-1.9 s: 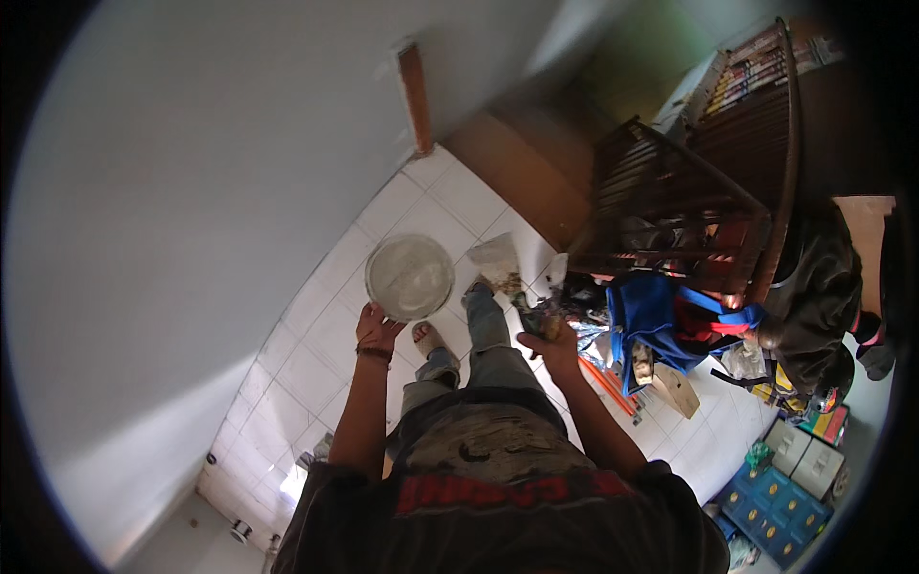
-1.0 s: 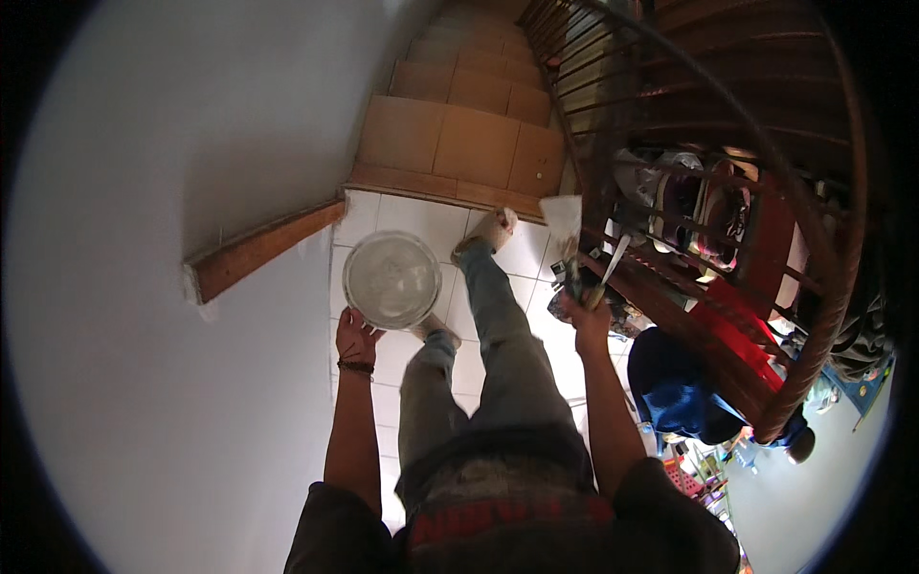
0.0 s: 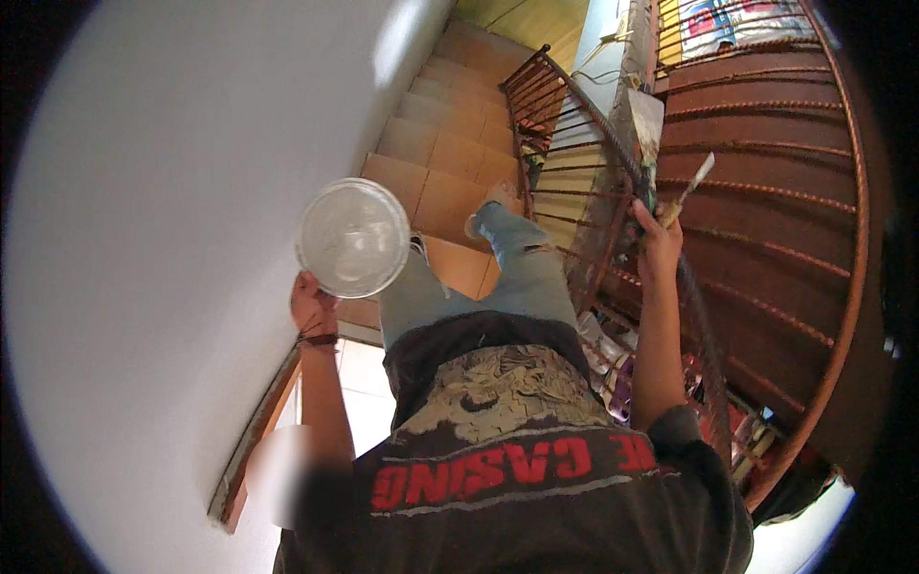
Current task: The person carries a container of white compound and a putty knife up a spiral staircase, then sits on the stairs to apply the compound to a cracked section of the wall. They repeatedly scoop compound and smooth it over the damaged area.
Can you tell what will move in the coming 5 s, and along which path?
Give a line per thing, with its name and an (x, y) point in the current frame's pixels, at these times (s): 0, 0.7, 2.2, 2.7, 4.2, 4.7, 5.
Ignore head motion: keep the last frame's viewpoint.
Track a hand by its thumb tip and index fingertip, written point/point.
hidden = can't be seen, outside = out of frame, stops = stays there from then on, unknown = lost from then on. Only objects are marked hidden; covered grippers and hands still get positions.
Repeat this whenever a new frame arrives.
round white plastic lid with compound: (353, 238) (568, 280) (455, 203) (488, 158) (491, 130) (440, 173) (398, 217)
wide putty knife with green handle: (648, 152) (687, 216) (501, 122) (514, 126) (536, 143) (522, 139) (481, 145)
narrow putty knife with wooden handle: (685, 194) (711, 229) (523, 115) (536, 124) (558, 143) (544, 132) (501, 132)
left hand: (309, 271)/(315, 265) (447, 286)/(448, 278) (408, 293)/(399, 289) (402, 265)/(393, 261) (405, 247)/(399, 246) (416, 275)/(413, 272) (405, 283)/(404, 282)
right hand: (635, 207)/(651, 212) (683, 242)/(693, 244) (521, 136)/(525, 130) (528, 145)/(536, 142) (547, 161)/(553, 160) (539, 154)/(542, 149) (501, 154)/(505, 148)

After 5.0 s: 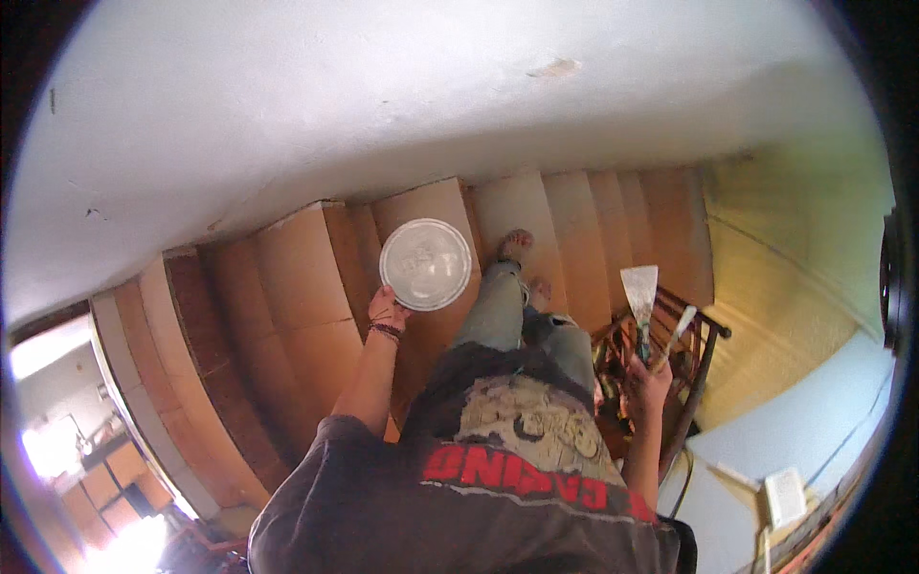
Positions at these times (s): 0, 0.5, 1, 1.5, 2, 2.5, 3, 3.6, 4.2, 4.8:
round white plastic lid with compound: (425, 264) (440, 233) (463, 242) (553, 286) stops
wide putty knife with green handle: (642, 311) (603, 239) (604, 277) (596, 305) (587, 309) (501, 241) (487, 249) (496, 253) stops
narrow putty knife with wooden handle: (672, 340) (640, 257) (639, 305) (630, 339) (624, 343) (645, 304) (581, 268) (560, 279) (564, 291) (586, 301)
left hand: (393, 277)/(397, 272) (407, 252)/(406, 251) (440, 243)/(441, 239) (450, 231)/(450, 232) (577, 354)/(583, 334) (523, 277)/(505, 265) (514, 278)/(495, 270) (524, 282)/(508, 276) stops
right hand: (635, 355)/(647, 355) (609, 281)/(619, 270) (594, 328)/(612, 315) (583, 350)/(603, 353) (571, 353)/(588, 351) (630, 332)/(648, 315) (591, 286)/(592, 272) (574, 300)/(568, 283) (579, 312)/(571, 294) (592, 324)/(587, 302)

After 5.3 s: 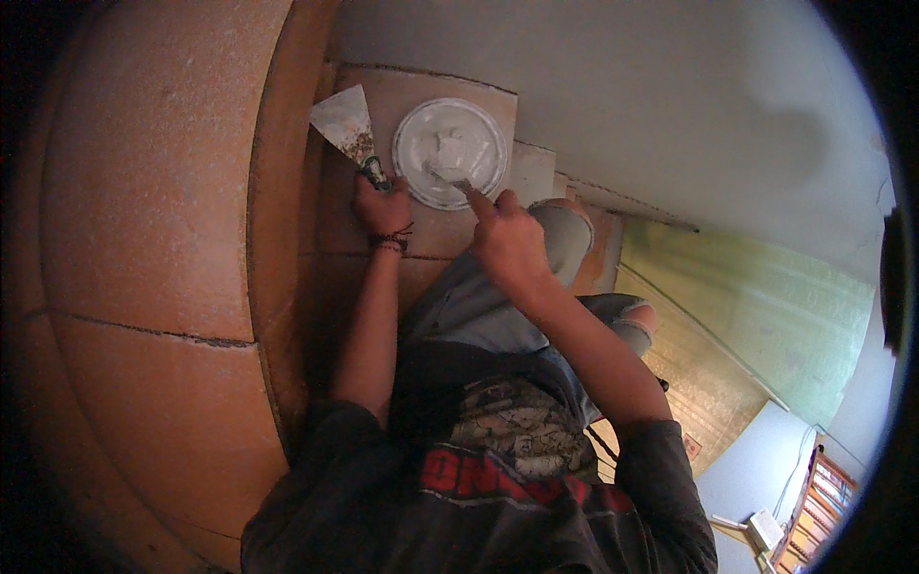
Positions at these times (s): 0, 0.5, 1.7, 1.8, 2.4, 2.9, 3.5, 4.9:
narrow putty knife with wooden handle: (470, 191) (470, 158) (490, 201) (480, 207) (460, 139) (511, 145) (524, 165) (491, 135)
right hand: (487, 216)/(474, 181) (488, 202)/(474, 164) (508, 211)/(511, 221) (495, 217)/(499, 228) (481, 130)/(494, 121) (537, 145)/(542, 138) (547, 161)/(545, 152) (507, 130)/(520, 139)

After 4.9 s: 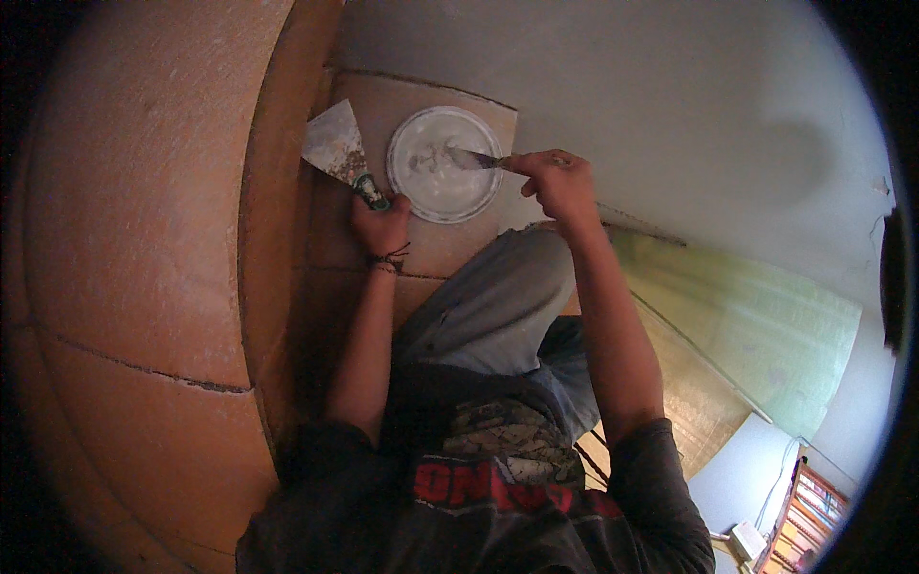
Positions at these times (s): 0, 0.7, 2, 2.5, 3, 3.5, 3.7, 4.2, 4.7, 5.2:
round white plastic lid with compound: (444, 164) (444, 164) (444, 164) (447, 157) (450, 149) (448, 143) (452, 139) (443, 130) (443, 127) (440, 139)
wide putty knife with green handle: (349, 164) (347, 158) (348, 163) (350, 154) (348, 151) (347, 148) (344, 148) (345, 149) (342, 150) (345, 141)
narrow putty knife with wooden handle: (495, 162) (519, 198) (498, 206) (475, 217) (487, 214) (463, 211) (488, 198) (511, 180) (521, 161) (531, 162)
left hand: (398, 193)/(377, 188) (400, 193)/(379, 189) (406, 196)/(388, 194) (414, 185)/(394, 184) (416, 183)/(393, 181) (414, 180)/(393, 179) (413, 179)/(392, 178) (407, 177)/(387, 176) (401, 179)/(382, 171) (387, 187)/(370, 171)
right hand: (513, 160)/(523, 168) (539, 223)/(543, 202) (522, 233)/(522, 210) (496, 253)/(505, 234) (487, 247)/(503, 232) (476, 237)/(490, 219) (492, 230)/(505, 215) (533, 211)/(541, 193) (541, 192)/(544, 166) (561, 188)/(560, 164)

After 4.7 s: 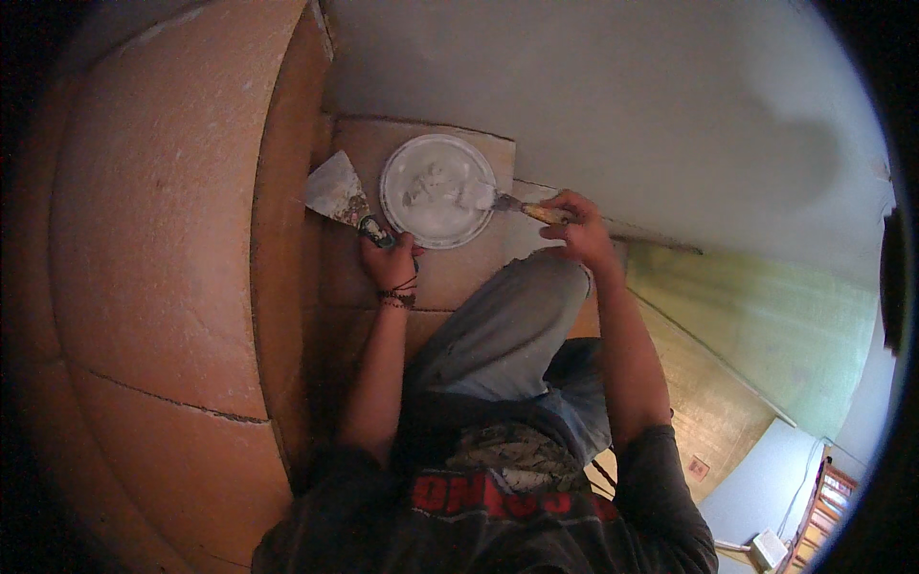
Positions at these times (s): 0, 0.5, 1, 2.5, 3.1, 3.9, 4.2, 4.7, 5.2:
round white plastic lid with compound: (438, 191) (437, 208) (437, 235) stops
wide putty knife with green handle: (350, 205) (352, 197) (336, 191) (426, 227) (377, 255) (452, 236) (497, 274) (530, 312) (524, 337)
narrow putty knife with wooden handle: (520, 207) (529, 208) (525, 198) (587, 261) (520, 281) (580, 244) (584, 303) (606, 340) (596, 360)
left hand: (406, 231)/(388, 224) (394, 240)/(377, 225) (381, 238)/(364, 230) (342, 262)/(344, 240) (311, 276)/(321, 263) (390, 263)/(415, 237) (445, 294)/(460, 271) (485, 321)/(495, 304) (483, 340)/(487, 326)
right hand: (540, 236)/(542, 210) (559, 231)/(557, 208) (558, 224)/(553, 198) (607, 311)/(632, 274) (550, 312)/(563, 297) (576, 288)/(587, 225) (600, 337)/(582, 303) (636, 355)/(614, 340) (625, 372)/(608, 361)

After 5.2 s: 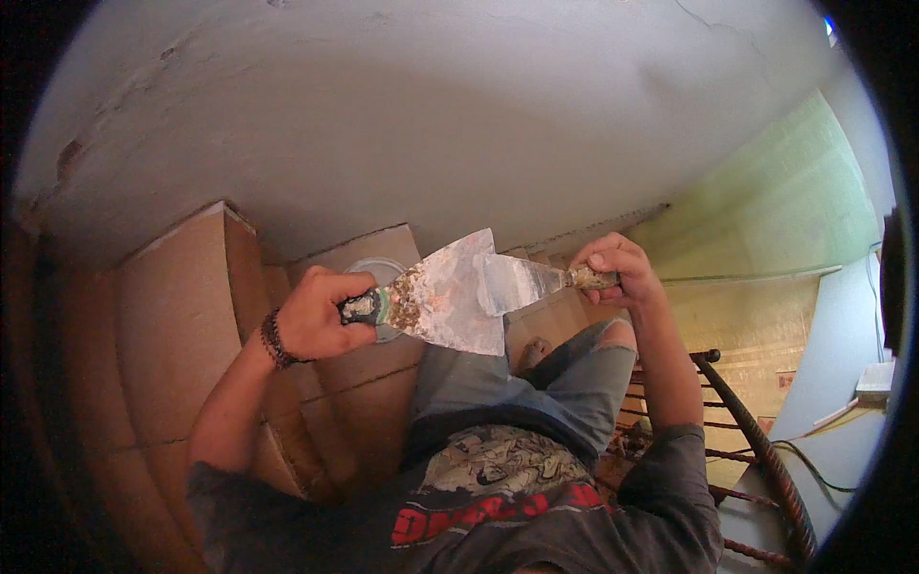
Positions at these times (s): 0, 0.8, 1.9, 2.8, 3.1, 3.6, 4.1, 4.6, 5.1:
wide putty knife with green handle: (419, 300) (333, 294) (311, 253) (337, 219) (333, 218) (334, 205) (331, 202) (321, 194) (327, 205)
narrow putty knife with wooden handle: (553, 280) (463, 266) (434, 262) (429, 259) (428, 254) (438, 249) (431, 248) (454, 232) (434, 241)
left hand: (368, 328)/(362, 308) (296, 322)/(289, 305) (277, 279)/(274, 263) (295, 263)/(287, 240) (286, 256)/(281, 232) (283, 241)/(280, 219) (278, 237)/(277, 218) (289, 239)/(278, 223) (300, 253)/(291, 240)
right hand: (598, 262)/(571, 271) (490, 313)/(490, 268) (480, 255)/(458, 265) (461, 296)/(448, 281) (463, 291)/(445, 279) (476, 299)/(451, 274) (481, 288)/(443, 281) (489, 269)/(456, 261) (460, 282)/(448, 260)

